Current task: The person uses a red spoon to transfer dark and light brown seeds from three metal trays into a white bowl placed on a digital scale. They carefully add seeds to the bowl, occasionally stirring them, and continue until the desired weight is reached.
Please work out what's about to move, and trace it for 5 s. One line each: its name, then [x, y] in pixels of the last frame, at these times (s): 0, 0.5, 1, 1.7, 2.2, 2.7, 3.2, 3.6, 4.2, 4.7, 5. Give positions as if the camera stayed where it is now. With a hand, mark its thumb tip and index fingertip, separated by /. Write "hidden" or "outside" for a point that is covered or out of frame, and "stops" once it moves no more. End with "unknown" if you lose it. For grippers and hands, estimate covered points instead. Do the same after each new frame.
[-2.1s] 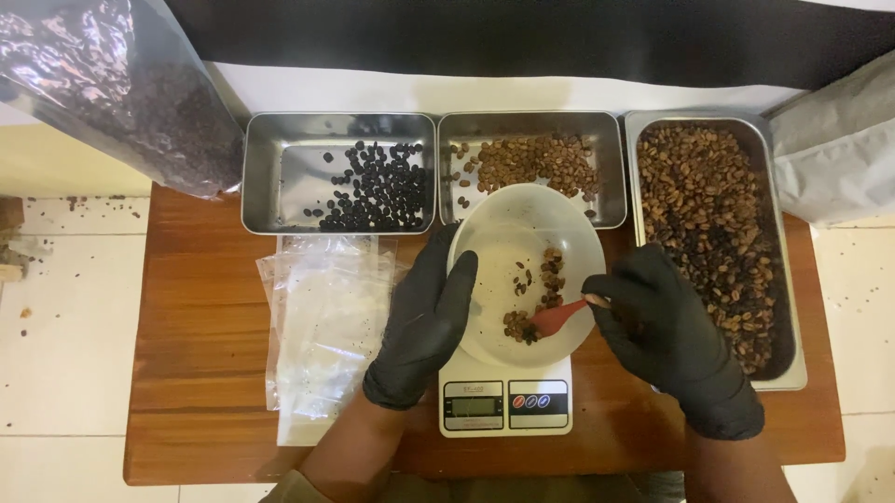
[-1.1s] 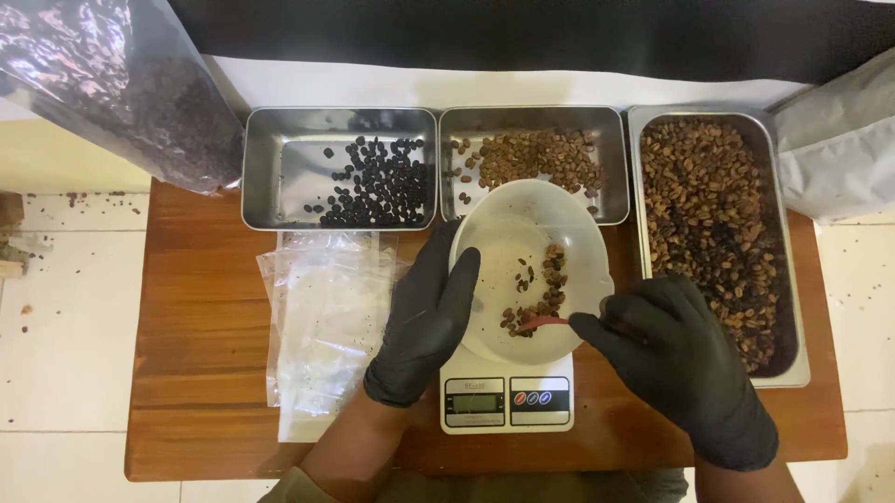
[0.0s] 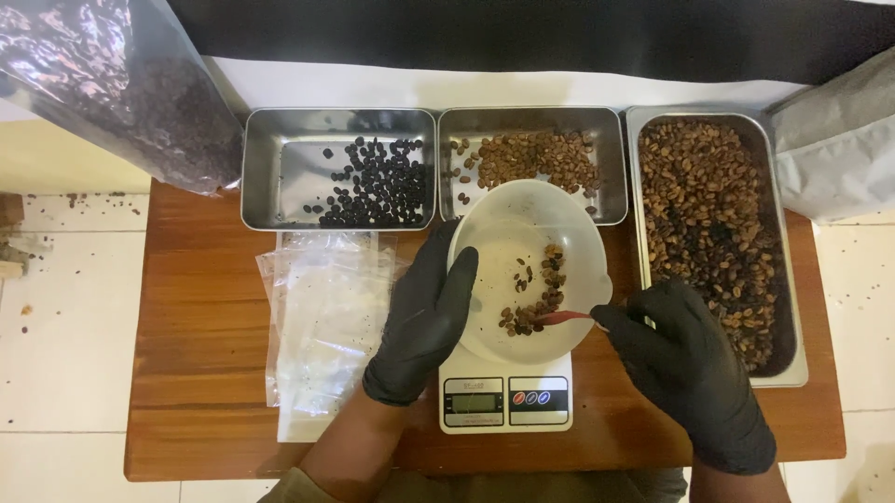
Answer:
red spoon: [562, 317] [556, 335] [564, 326] [564, 322] [558, 322] [552, 313] [555, 322] [545, 333] [559, 299] [551, 302] [539, 310]
right hand: [621, 321]/[599, 308] [605, 345]/[592, 326] [606, 336]/[603, 323] [606, 333]/[602, 315] [604, 335]/[600, 315] [596, 325]/[594, 304] [603, 310]/[594, 300] [584, 310]/[579, 318] [608, 275]/[597, 265] [589, 282]/[581, 269] [580, 296]/[571, 292]

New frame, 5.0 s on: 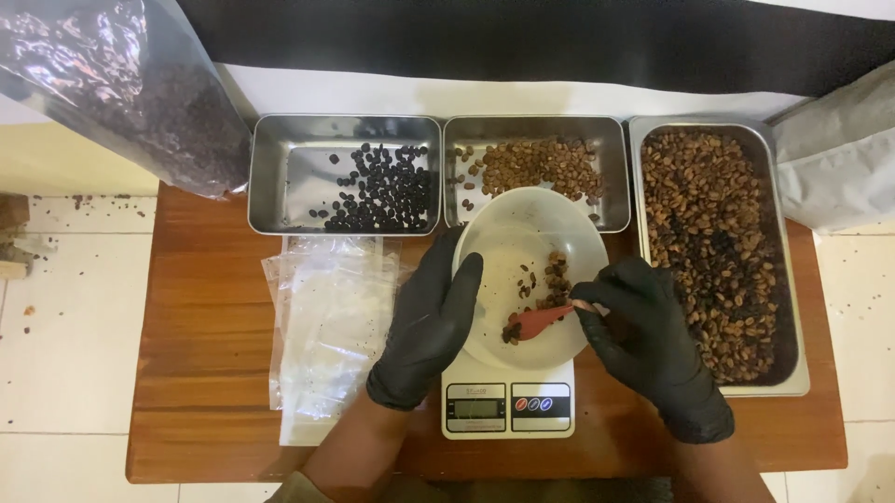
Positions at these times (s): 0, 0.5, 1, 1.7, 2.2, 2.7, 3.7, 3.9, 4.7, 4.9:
red spoon: [543, 317] [529, 317] [517, 309] [521, 328] [520, 324] [495, 151] [608, 285] [603, 292] [568, 320] [561, 328]
right hand: [583, 304]/[574, 300] [566, 294]/[570, 284] [558, 286]/[549, 265] [566, 315]/[562, 312] [569, 305]/[566, 313] [547, 163]/[551, 167] [669, 308]/[661, 289] [666, 324]/[646, 296] [607, 330]/[605, 307] [606, 337]/[604, 320]

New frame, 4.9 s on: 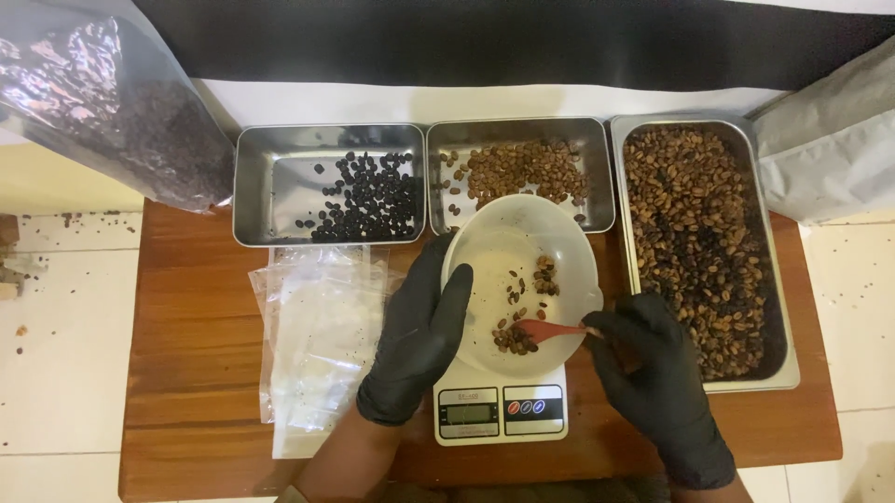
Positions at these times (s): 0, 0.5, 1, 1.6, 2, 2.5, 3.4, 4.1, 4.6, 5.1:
red spoon: [548, 330] [526, 352] [568, 300] [596, 203] [582, 258] [573, 260] [566, 274] [575, 288] [557, 304] [529, 281]
left hand: [463, 270]/[452, 235] [462, 274]/[453, 236] [462, 267]/[461, 236] [463, 269]/[460, 234] [464, 268]/[461, 232] [462, 268]/[455, 232] [461, 267]/[452, 232] [461, 265]/[456, 233] [479, 273]/[459, 235] [495, 296]/[476, 228]
right hand: [593, 337]/[590, 320] [570, 351]/[555, 348] [614, 300]/[606, 305] [656, 205]/[644, 193] [643, 269]/[621, 250] [620, 260]/[608, 241] [600, 249]/[583, 242] [599, 255]/[584, 251] [592, 264]/[580, 260] [567, 245]/[559, 243]

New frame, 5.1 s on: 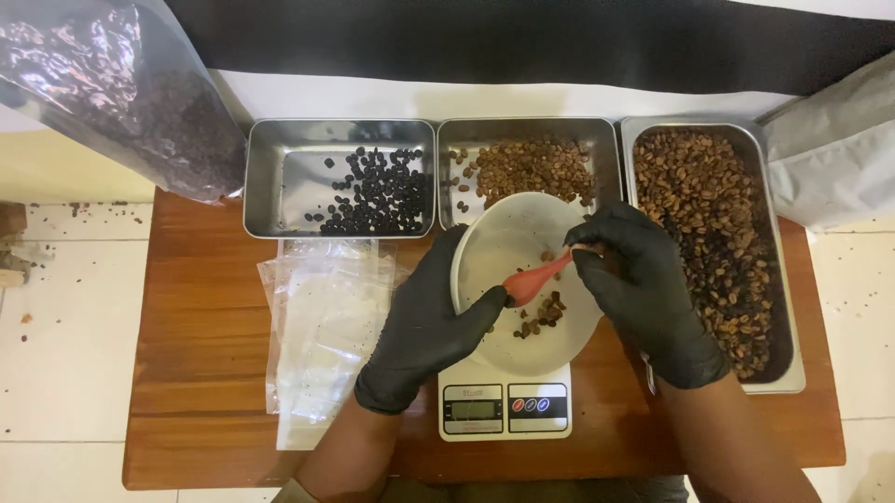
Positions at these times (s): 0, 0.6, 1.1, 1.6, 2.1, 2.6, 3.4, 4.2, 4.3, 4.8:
red spoon: [536, 278] [533, 284] [528, 289] [519, 297] [529, 304] [518, 297] [535, 311] [502, 155] [462, 142] [551, 226]
left hand: [503, 291]/[485, 223] [511, 297]/[485, 226] [507, 288]/[488, 225] [504, 296]/[495, 224] [499, 294]/[476, 223] [500, 299]/[487, 221] [486, 292]/[468, 227] [487, 285]/[482, 236] [484, 283]/[486, 239] [484, 269]/[474, 236]
right hand: [575, 243]/[567, 241] [572, 252]/[557, 248] [563, 260]/[553, 260] [561, 278]/[551, 278] [570, 285]/[562, 281] [562, 283]/[554, 281] [597, 295]/[577, 289] [549, 143]/[554, 155] [508, 154]/[503, 150] [603, 226]/[602, 213]

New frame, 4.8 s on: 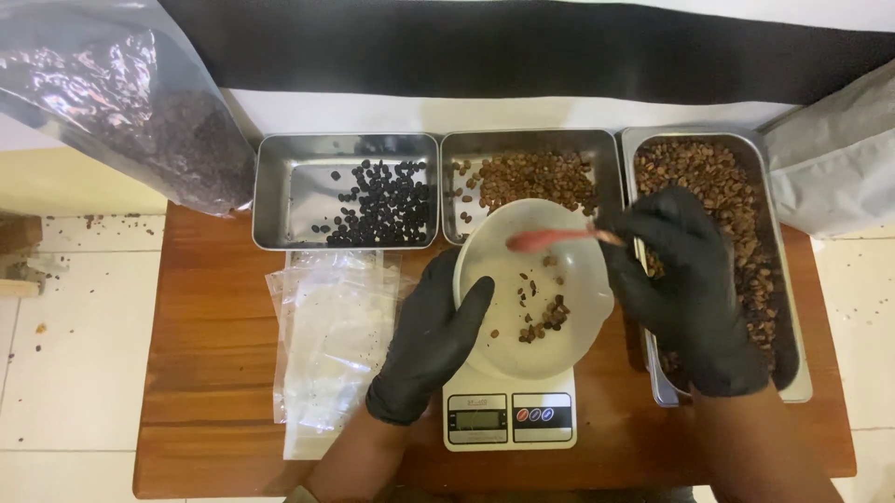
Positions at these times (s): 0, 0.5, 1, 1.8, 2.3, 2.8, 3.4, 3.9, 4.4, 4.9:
red spoon: [551, 238] [585, 275] [573, 309] [551, 322] [638, 182] [591, 277] [585, 305] [582, 310] [572, 321] [561, 316]
left hand: [485, 280]/[476, 247] [464, 272]/[456, 231] [468, 255]/[458, 224] [471, 246]/[457, 221] [466, 264]/[459, 225] [467, 265]/[463, 224] [467, 264]/[471, 225] [468, 265]/[464, 223] [468, 266]/[459, 224] [476, 252]/[461, 225]
right hand: [602, 237]/[601, 224] [646, 290]/[628, 271] [616, 306]/[598, 294] [590, 295]/[580, 287] [698, 188]/[682, 191] [647, 278]/[637, 266] [635, 311]/[624, 293] [629, 308]/[624, 295] [618, 323]/[610, 306] [603, 304]/[597, 296]

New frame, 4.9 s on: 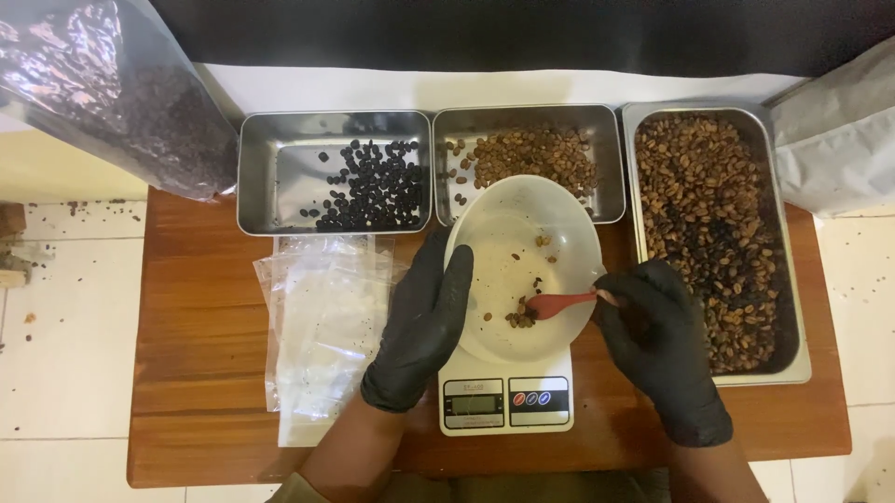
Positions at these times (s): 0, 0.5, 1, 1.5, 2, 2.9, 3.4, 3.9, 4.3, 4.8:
red spoon: [559, 302] [578, 274] [444, 159] [558, 266] [580, 256] [573, 315] [544, 333] [498, 334] [507, 328] [629, 173]
left hand: [470, 237]/[455, 208] [461, 250]/[461, 210] [459, 251]/[463, 210] [470, 240]/[453, 202] [466, 252]/[463, 208] [469, 258]/[461, 216] [469, 261]/[466, 218] [461, 263]/[453, 216] [462, 258]/[460, 217] [456, 248]/[452, 209]
right hand: [602, 289]/[597, 281] [629, 261]/[622, 265] [510, 187]/[495, 175] [607, 305]/[591, 305] [622, 295]/[618, 281] [622, 335]/[609, 309] [583, 356]/[575, 346] [534, 364]/[525, 367] [551, 344]/[539, 339] [671, 205]/[662, 197]

